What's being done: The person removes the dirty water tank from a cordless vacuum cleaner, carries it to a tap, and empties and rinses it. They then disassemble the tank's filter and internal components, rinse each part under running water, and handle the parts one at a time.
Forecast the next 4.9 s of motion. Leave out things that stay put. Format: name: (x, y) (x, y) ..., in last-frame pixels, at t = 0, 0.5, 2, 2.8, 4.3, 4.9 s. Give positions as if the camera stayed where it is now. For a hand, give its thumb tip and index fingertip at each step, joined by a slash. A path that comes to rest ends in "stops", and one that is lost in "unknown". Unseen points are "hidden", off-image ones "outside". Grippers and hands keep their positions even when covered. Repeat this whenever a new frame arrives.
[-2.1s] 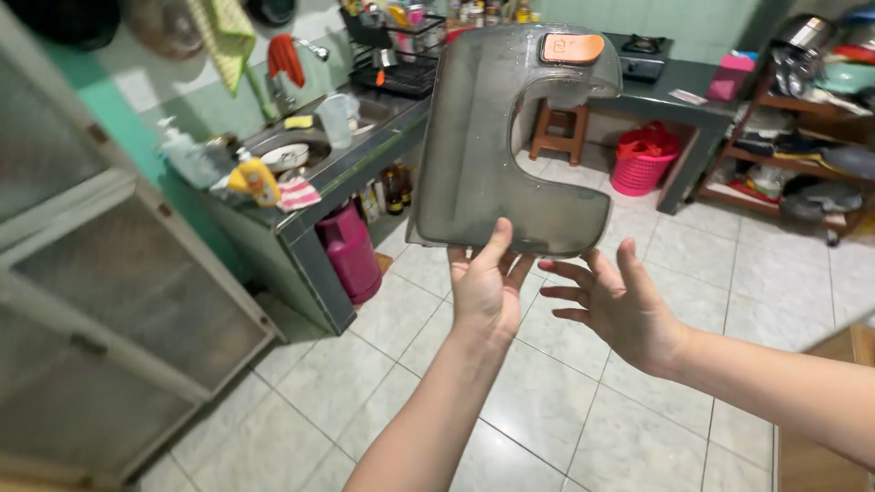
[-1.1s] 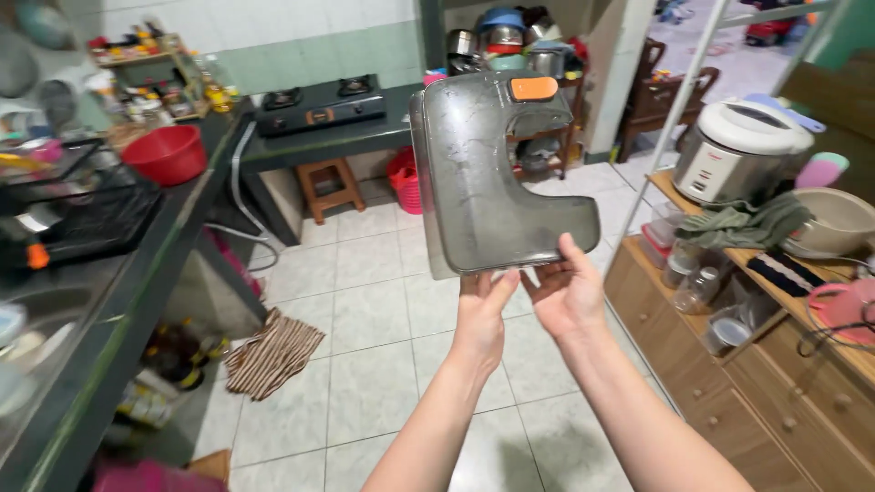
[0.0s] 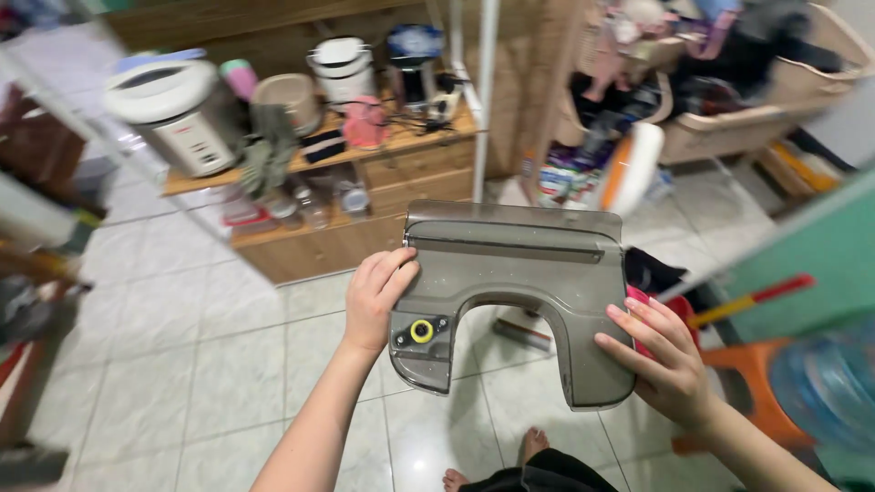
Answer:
grey U-shaped water tank with orange cap: (509, 273) (758, 300) (518, 339) (520, 317) (521, 312) (523, 305)
left hand: (407, 288)/(413, 267) (508, 301)/(551, 296) (494, 344)/(485, 336) (504, 320)/(498, 316) (515, 327)/(519, 299) (522, 314)/(513, 283)
right hand: (619, 353)/(599, 334) (733, 407)/(716, 384) (557, 360)/(572, 354) (553, 333)/(565, 331) (550, 332)/(557, 328) (557, 318)/(561, 317)

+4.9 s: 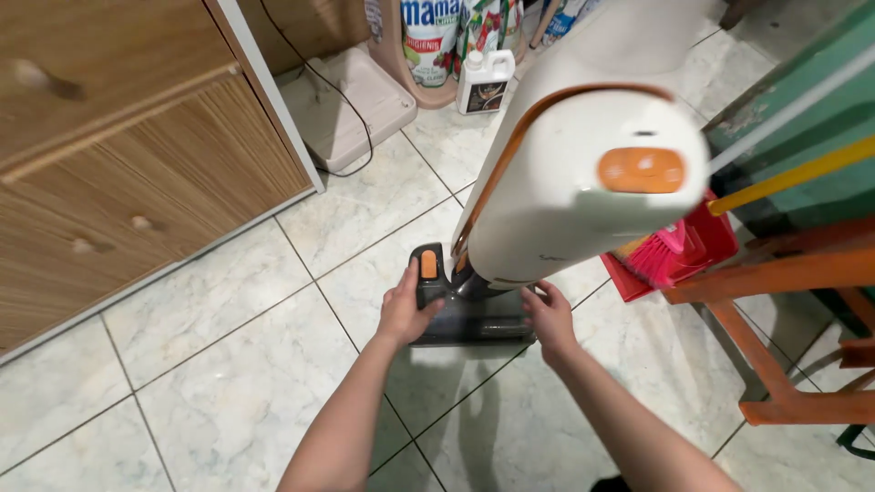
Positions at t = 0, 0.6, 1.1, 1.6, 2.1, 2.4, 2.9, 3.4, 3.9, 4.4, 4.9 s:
grey U-shaped water tank with orange cap: (469, 318) (508, 321) stops
dark translucent dirty water tank: (474, 284) hidden hidden hidden (495, 290) (491, 316) (512, 348) (693, 319) hidden hidden hidden
white tank lid with black filter insert: hidden hidden (500, 274) (499, 300) (497, 355) (498, 383) (520, 420) (670, 433) hidden hidden hidden
left hand: (452, 295)/(417, 242) (519, 274)/(472, 180) (522, 285)/(449, 202) (452, 261)/(491, 290) (470, 306)/(493, 319) (462, 340)/(494, 349) (486, 373)/(497, 368) (622, 354)/(652, 381) unknown
right hand: (518, 280)/(520, 272) (503, 260)/(523, 252) (499, 280)/(517, 265) (501, 340)/(521, 279) (538, 320)/(497, 320) (532, 348)/(498, 349) (561, 387)/(536, 380) (774, 461)/(695, 376) unknown

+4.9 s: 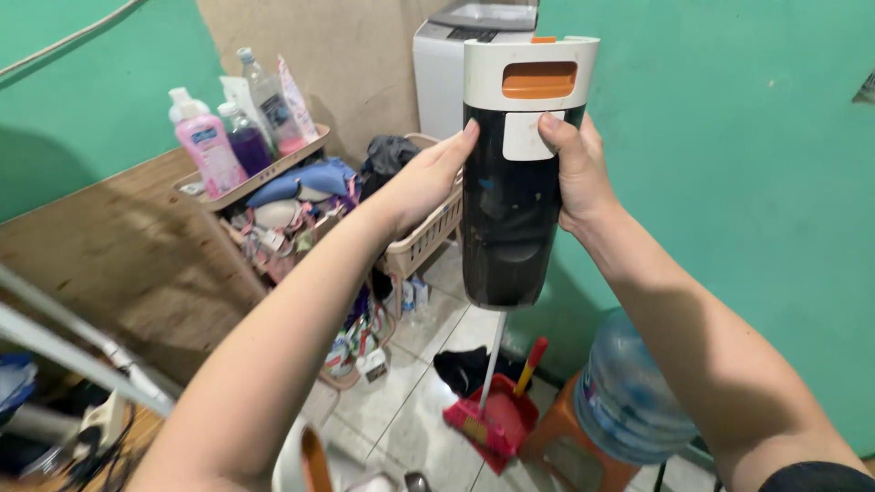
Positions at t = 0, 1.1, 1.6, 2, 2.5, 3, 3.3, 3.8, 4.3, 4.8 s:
dark translucent dirty water tank: (514, 212) (419, 108) (425, 79) (467, 62) (517, 64) (585, 74) (614, 71) (645, 84) (721, 102) (804, 159)
white tank lid with black filter insert: (529, 74) (386, 23) (412, 10) outside (549, 12) (630, 39) (664, 50) (697, 66) (786, 91) (832, 166)
left hand: (472, 124)/(498, 129) (384, 81)/(420, 75) (398, 55)/(432, 50) (462, 43)/(480, 43) (523, 46)/(531, 31) (591, 68)/(611, 53) (624, 77)/(650, 57) (657, 89)/(684, 73) (737, 110)/(770, 93) (779, 183)/(831, 164)
right hand: (548, 116)/(536, 87) (480, 40)/(449, 51) (477, 32)/(455, 38) (480, 39)/(494, 32) (538, 59)/(548, 50) (605, 74)/(638, 74) (685, 103)/(721, 125) (692, 124)/(718, 143) (780, 150)/(802, 174) (809, 142)/outside

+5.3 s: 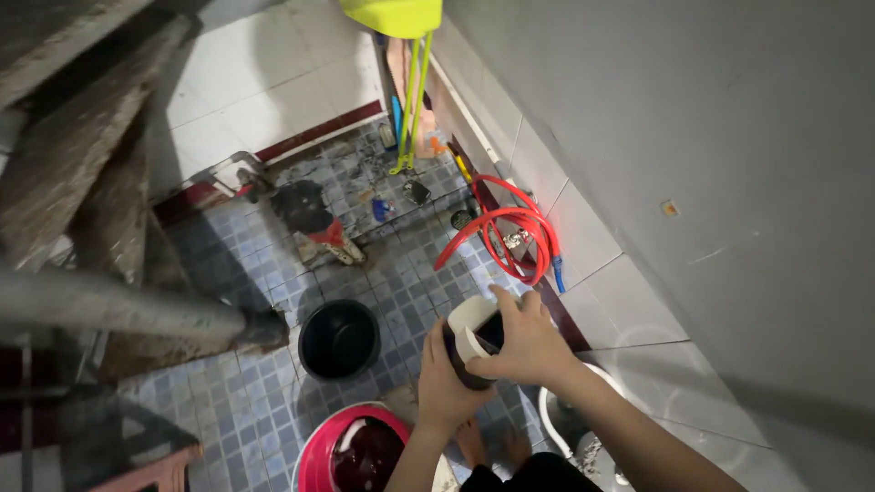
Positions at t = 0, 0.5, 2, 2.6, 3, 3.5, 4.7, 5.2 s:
dark translucent dirty water tank: (459, 362) (454, 316) (466, 326) stops
white tank lid with black filter insert: (479, 332) (477, 333) (494, 337) (510, 327) (515, 319) (503, 297) (482, 290) (479, 287)
left hand: (489, 385)/(440, 323) (481, 362)/(452, 318) (493, 357)/(466, 332) (491, 388)/(456, 360) (516, 386)/(494, 386) (508, 318)/(498, 322) (496, 301)/(468, 301) (495, 300)/(465, 301)
right hand: (472, 373)/(495, 286) (472, 361)/(492, 305) (486, 359)/(508, 311) (513, 336)/(548, 307) (529, 308)/(537, 317) (534, 298)/(512, 305) (542, 249)/(551, 238) (539, 235)/(542, 231)

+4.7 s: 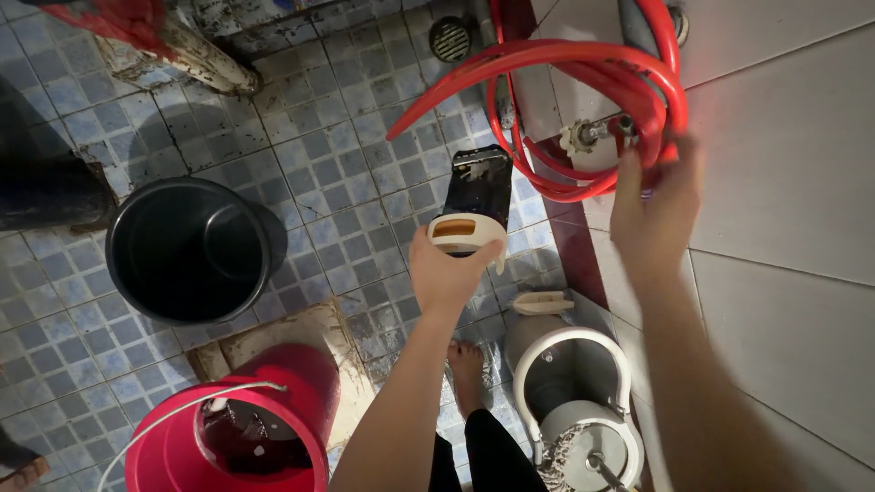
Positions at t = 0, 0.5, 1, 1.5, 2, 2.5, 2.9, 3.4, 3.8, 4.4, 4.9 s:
dark translucent dirty water tank: (432, 270) (432, 270) (432, 270) (432, 270) (432, 270) (432, 270) (432, 270) (432, 270) (437, 245) (408, 203) (422, 198)
white tank lid with black filter insert: (473, 212) (470, 205) (475, 201) (481, 199) (492, 194) (508, 191) (487, 181) (488, 186) (488, 173) (489, 193) (496, 183)
left hand: (498, 243)/(442, 225) (497, 241)/(436, 222) (502, 235)/(440, 218) (484, 221)/(453, 228) (480, 239)/(456, 240) (478, 370)/(479, 368) (431, 293)/(452, 263) (491, 278)/(454, 232) (469, 285)/(443, 226) (435, 240)/(427, 170) (495, 211)/(477, 212)
right hand: (624, 162)/(653, 141) (619, 123)/(630, 116) (622, 119)/(623, 112) (527, 212)/(503, 234) (495, 212)/(494, 213) (494, 222)/(549, 196) (479, 218)/(528, 188) (480, 220)/(529, 189) (479, 208)/(528, 175) (504, 191)/(508, 208) (501, 200)/(508, 207)

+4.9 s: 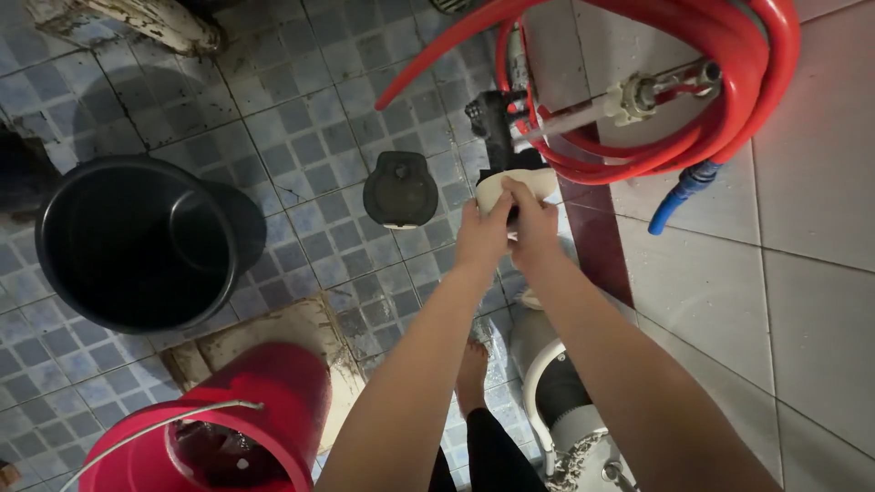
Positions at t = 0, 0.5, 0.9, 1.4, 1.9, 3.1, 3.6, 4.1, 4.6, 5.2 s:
white tank lid with black filter insert: (506, 161) (496, 161) (492, 160) (470, 157) (445, 152) (495, 161) (494, 161) (497, 143) (509, 160) (503, 196)
left hand: (505, 195)/(483, 194) (477, 189)/(455, 191) (455, 174)/(460, 179) (451, 141)/(407, 148) (425, 115)/(394, 113) (439, 166)/(459, 184) (446, 171)/(462, 187) (511, 216)/(478, 170) (517, 246)/(485, 191) (518, 271)/(448, 208)
right hand: (512, 181)/(519, 189) (500, 185)/(498, 191) (525, 155)/(524, 148) (493, 160)/(482, 171) (527, 166)/(505, 169) (598, 115)/(589, 104) (571, 125)/(555, 121) (546, 136)/(533, 140) (534, 174)/(530, 171) (534, 191)/(549, 174)

